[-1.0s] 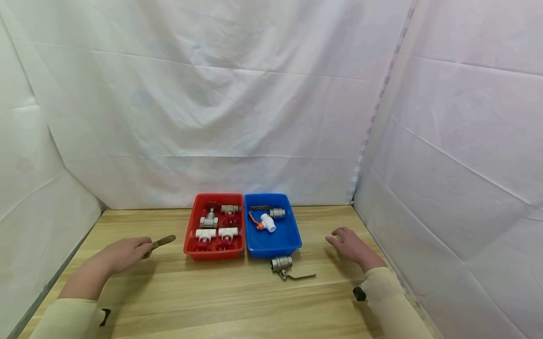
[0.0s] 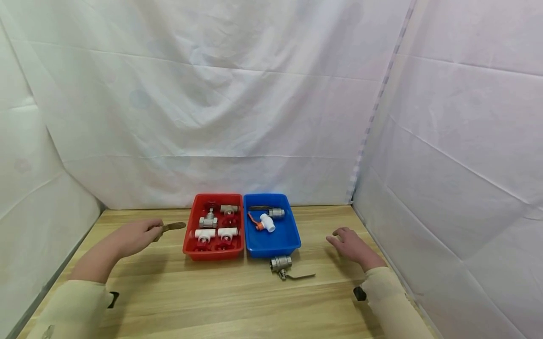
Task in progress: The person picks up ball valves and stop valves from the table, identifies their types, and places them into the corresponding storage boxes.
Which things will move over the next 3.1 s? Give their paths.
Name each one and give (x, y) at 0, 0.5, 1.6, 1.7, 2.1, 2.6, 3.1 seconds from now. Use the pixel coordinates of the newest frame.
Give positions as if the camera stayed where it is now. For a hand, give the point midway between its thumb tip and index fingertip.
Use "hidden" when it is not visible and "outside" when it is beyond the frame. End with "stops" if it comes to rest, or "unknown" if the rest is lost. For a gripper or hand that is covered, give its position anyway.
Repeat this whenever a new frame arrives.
brass ball valve with dark lever: (159, 234) (168, 226) (190, 212) (192, 212) (203, 208) (215, 204) (231, 202)
left hand: (158, 235) (169, 229) (193, 218) (195, 218) (204, 214) (221, 210) (237, 208)

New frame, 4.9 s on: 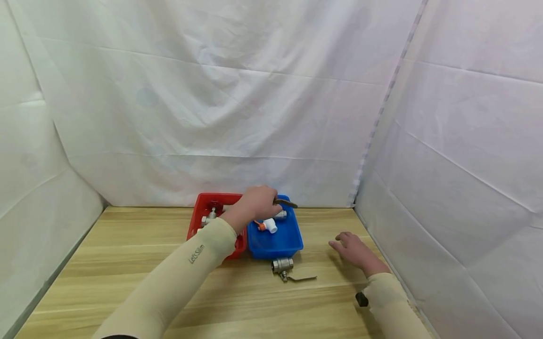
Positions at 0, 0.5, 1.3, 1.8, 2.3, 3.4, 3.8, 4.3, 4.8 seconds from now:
brass ball valve with dark lever: (273, 203) (277, 215) (274, 229) (272, 232) (272, 233) (272, 236) (273, 236) (272, 238) (269, 239)
left hand: (276, 210) (281, 221) (277, 231) (275, 231) (275, 232) (275, 237) (274, 236) (271, 229) (272, 228)

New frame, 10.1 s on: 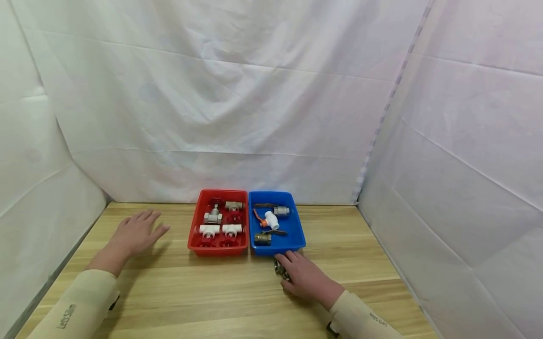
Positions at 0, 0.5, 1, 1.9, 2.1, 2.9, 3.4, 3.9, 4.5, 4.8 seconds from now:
silver ball valve with long lever: (283, 268) (283, 269) (283, 269) (283, 272) (284, 272) (287, 259) (286, 249) (287, 235) (285, 216) (285, 210)
right hand: (276, 272) (276, 272) (276, 272) (277, 280) (279, 279) (278, 264) (278, 252) (280, 239) (281, 218) (282, 212)

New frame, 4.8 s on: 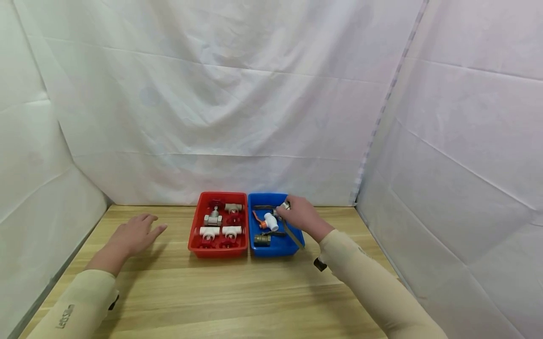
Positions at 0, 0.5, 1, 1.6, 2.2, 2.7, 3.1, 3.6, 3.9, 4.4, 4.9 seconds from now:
silver ball valve with long lever: (284, 211) (284, 206) (282, 206) (281, 211) (280, 216) (280, 218) (279, 221) (279, 223) stops

